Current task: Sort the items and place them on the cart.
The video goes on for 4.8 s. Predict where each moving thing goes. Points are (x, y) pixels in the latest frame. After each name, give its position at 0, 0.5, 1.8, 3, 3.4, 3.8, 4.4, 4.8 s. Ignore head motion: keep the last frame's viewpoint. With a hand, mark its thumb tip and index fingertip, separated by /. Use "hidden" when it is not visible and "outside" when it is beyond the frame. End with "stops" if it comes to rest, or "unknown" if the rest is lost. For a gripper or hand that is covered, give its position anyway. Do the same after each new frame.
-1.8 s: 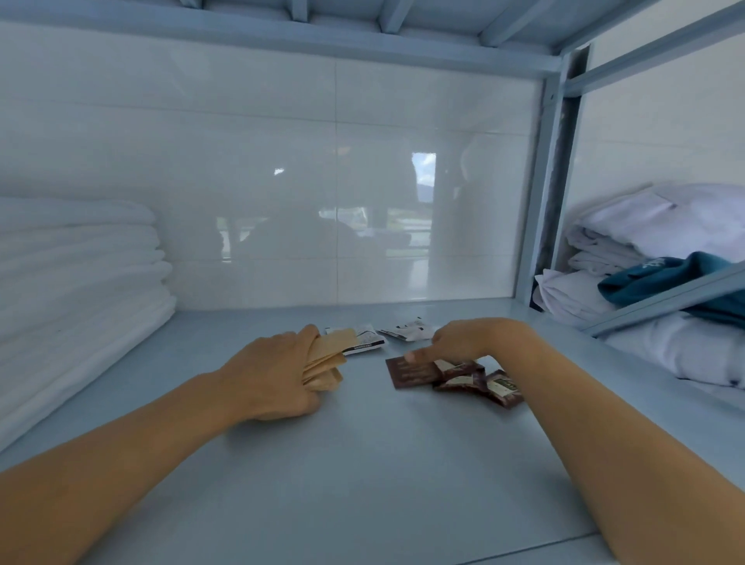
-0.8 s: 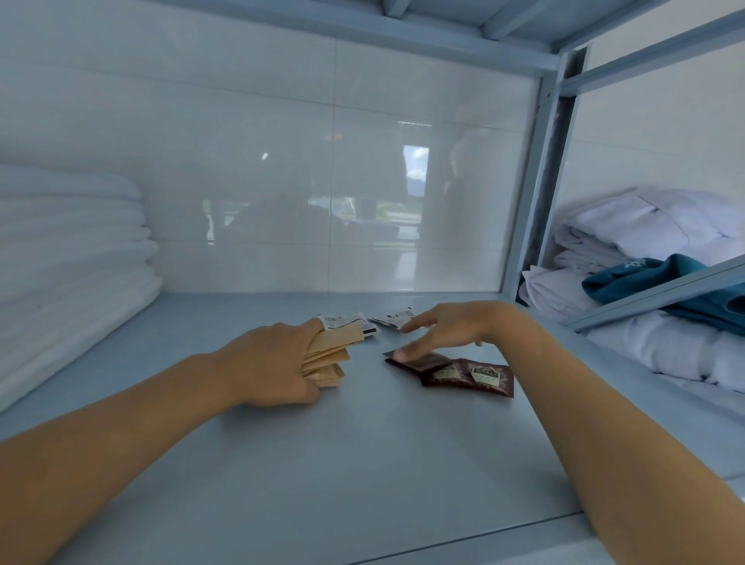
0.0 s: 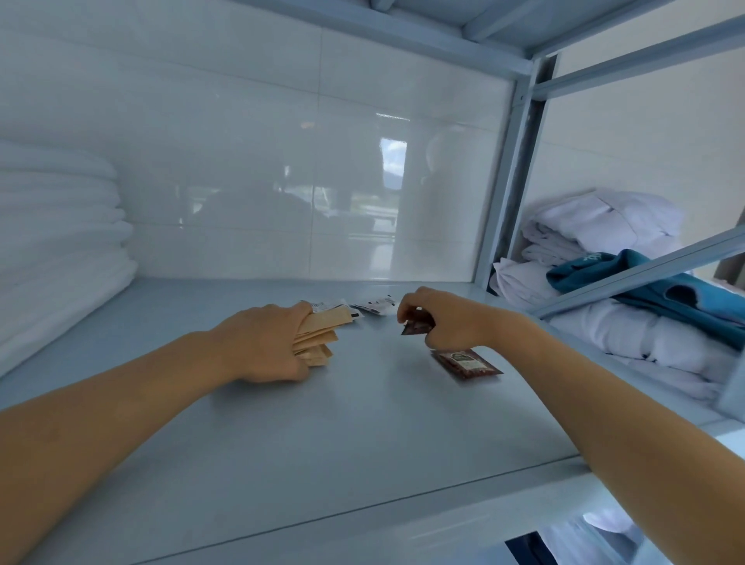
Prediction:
bundle of tan paper packets: (318, 332) (318, 335) (316, 335) (254, 322) (260, 321) (289, 319) (643, 387) outside
dark red sachet: (418, 323) (453, 354) (374, 301) (307, 302) (316, 305) (370, 316) outside outside
white sachet with barcode: (345, 311) (345, 311) (345, 311) (328, 323) (342, 335) (387, 362) outside outside
left hand: (306, 368)/(309, 327) (307, 368)/(309, 330) (303, 370)/(306, 333) (245, 352)/(241, 319) (247, 351)/(241, 320) (277, 349)/(271, 317) (623, 428)/(626, 370) outside
right hand: (439, 336)/(404, 326) (472, 367)/(437, 357) (368, 315)/(367, 305) (291, 320)/(299, 302) (320, 328)/(311, 315) (375, 339)/(362, 326) outside outside

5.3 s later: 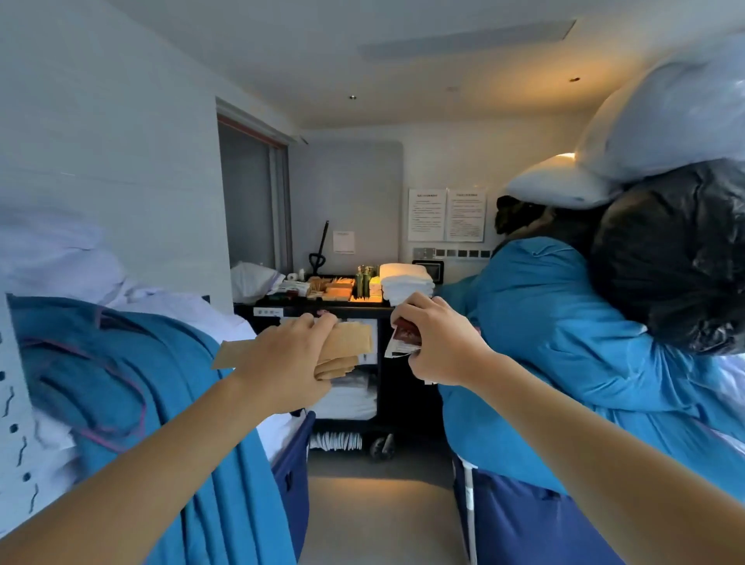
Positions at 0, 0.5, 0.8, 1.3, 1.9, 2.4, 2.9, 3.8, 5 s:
bundle of tan paper packets: (339, 348) (359, 308) (348, 289) (355, 281) (367, 269) (342, 272) (322, 277) (313, 293) (305, 301)
dark red sachet: (407, 332) (406, 306) (390, 283) (389, 271) (395, 260) (370, 260) (350, 262) (329, 269) (314, 293)
white sachet with barcode: (398, 348) (400, 315) (384, 290) (386, 277) (393, 264) (368, 263) (349, 265) (328, 272) (311, 297)
left hand: (331, 377)/(335, 325) (350, 323)/(355, 294) (342, 301)/(345, 276) (350, 289)/(352, 270) (365, 276)/(366, 262) (342, 277)/(341, 267) (325, 280)/(322, 272) (312, 294)/(310, 291) (304, 293)/(305, 292)
right hand: (414, 353)/(393, 322) (411, 319)/(398, 301) (394, 294)/(384, 279) (391, 281)/(384, 269) (396, 269)/(389, 257) (371, 267)/(365, 259) (351, 269)/(345, 262) (328, 276)/(323, 268) (310, 294)/(309, 293)

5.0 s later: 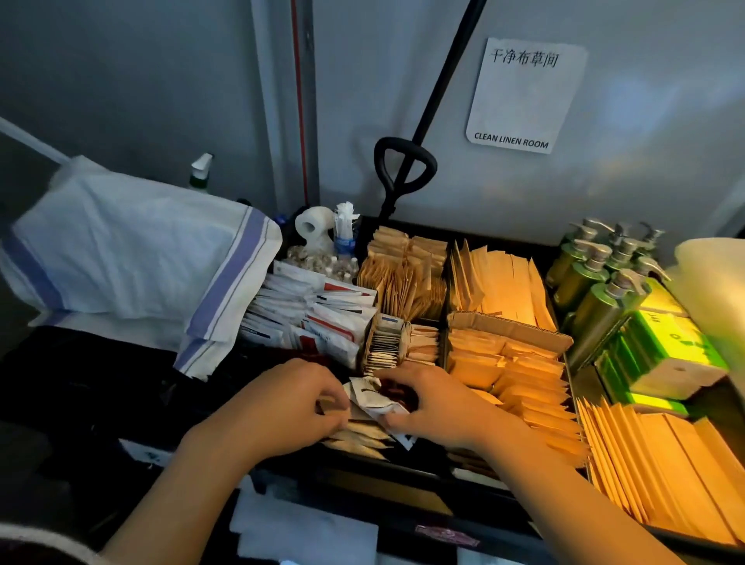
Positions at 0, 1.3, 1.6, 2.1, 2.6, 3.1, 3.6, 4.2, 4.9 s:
dark red sachet: (399, 393) (399, 386) (399, 356) (282, 328) (288, 350) (293, 364) (297, 365) hidden hidden
dark red sachet: hidden hidden (392, 395) (392, 395) (392, 395) (392, 395) (392, 395) (392, 395) (374, 372)
white sachet with barcode: (380, 408) (398, 427) stops
left hand: (350, 418)/(354, 398) (368, 400)/(379, 384) (352, 378)/(362, 353) (275, 338)/(278, 311) (278, 349)/(285, 340) (283, 358)/(290, 352) (283, 362)/(291, 359) (371, 383)/(378, 369) (368, 373)/(376, 358)
right hand: (379, 413)/(373, 375) (411, 399)/(398, 381) (402, 362)/(395, 340) (297, 338)/(300, 332) (301, 363)/(297, 349) (302, 359)/(295, 362) (309, 364)/(296, 358) (411, 412)/(407, 377) (387, 372)/(383, 362)

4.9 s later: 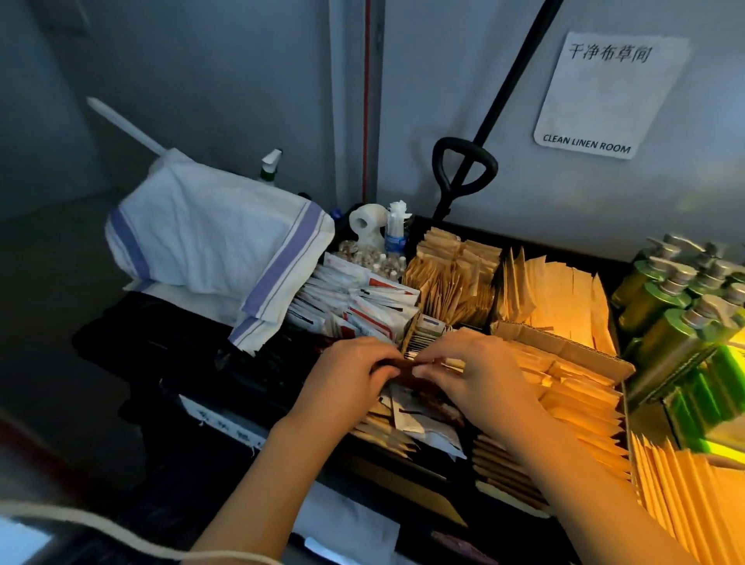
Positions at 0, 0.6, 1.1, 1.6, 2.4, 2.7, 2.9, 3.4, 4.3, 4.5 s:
dark red sachet: (403, 369) (339, 347) (281, 362) (297, 390) (310, 386) hidden hidden hidden hidden hidden
dark red sachet: hidden hidden hidden hidden hidden (391, 371) (410, 384) (414, 383) (306, 356) (305, 371)
left hand: (397, 369)/(407, 356) (331, 335)/(338, 324) (274, 361)/(277, 346) (294, 396)/(296, 379) (295, 375)/(302, 364) (336, 368)/(346, 354) (373, 380)/(385, 364) (402, 386)/(415, 362) (292, 348)/(305, 336) (290, 363)/(307, 351)
right hand: (415, 371)/(412, 360) (350, 343)/(346, 330) (297, 360)/(289, 357) (302, 397)/(295, 391) (337, 398)/(330, 391) (385, 366)/(371, 357) (424, 389)/(421, 368) (425, 389)/(419, 387) (319, 365)/(312, 355) (323, 375)/(316, 365)

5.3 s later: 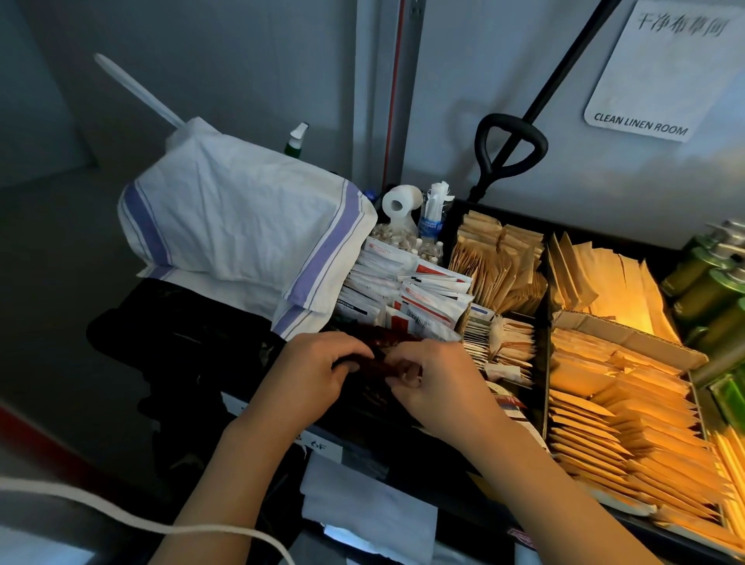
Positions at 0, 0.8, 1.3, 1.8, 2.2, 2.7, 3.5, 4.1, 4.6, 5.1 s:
dark red sachet: (372, 366) (394, 362) (386, 367) (379, 376) (381, 377) (375, 371) (371, 368) hidden hidden hidden
dark red sachet: (508, 404) (508, 404) (508, 404) (508, 404) (508, 404) (508, 404) (508, 404) (507, 382) (541, 398) (478, 345)
left hand: (352, 362)/(374, 348) (378, 363)/(398, 347) (372, 366)/(385, 351) (367, 372)/(377, 365) (368, 370)/(380, 361) (361, 377)/(367, 374) (360, 363)/(369, 361) (418, 356)/(428, 349) (505, 398)/(513, 375) (419, 338)/(435, 322)
right hand: (388, 380)/(378, 364) (397, 376)/(396, 372) (393, 377)/(398, 377) (386, 382)/(382, 375) (387, 388)/(386, 378) (373, 379)/(380, 370) (378, 376)/(380, 377) (464, 379)/(461, 365) (523, 403)/(512, 394) (456, 350)/(450, 340)

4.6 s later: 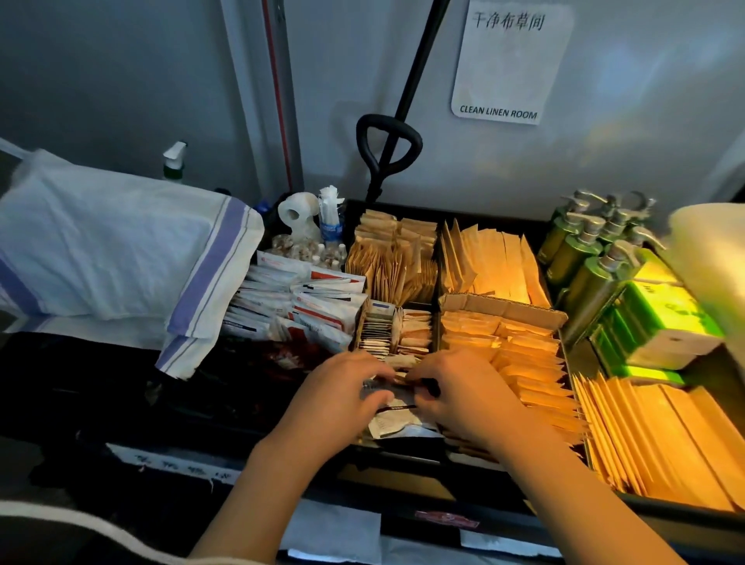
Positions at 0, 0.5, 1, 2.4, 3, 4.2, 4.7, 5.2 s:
dark red sachet: (399, 386) (313, 350) (261, 358) (265, 369) hidden hidden hidden hidden
white sachet with red print: hidden hidden hidden hidden (355, 386) (331, 318) (320, 321) (318, 321)
left hand: (392, 388)/(399, 365) (297, 347)/(307, 330) (263, 358)/(276, 345) (264, 358)/(272, 359) (332, 373)/(343, 354) (315, 324)/(312, 301) (298, 324)/(294, 309) (293, 317)/(292, 313)
right hand: (409, 390)/(403, 383) (332, 352)/(326, 344) (294, 359)/(285, 355) (303, 376)/(295, 375) (378, 390)/(377, 360) (356, 318)/(346, 305) (344, 311)/(342, 313) (332, 333)/(324, 308)

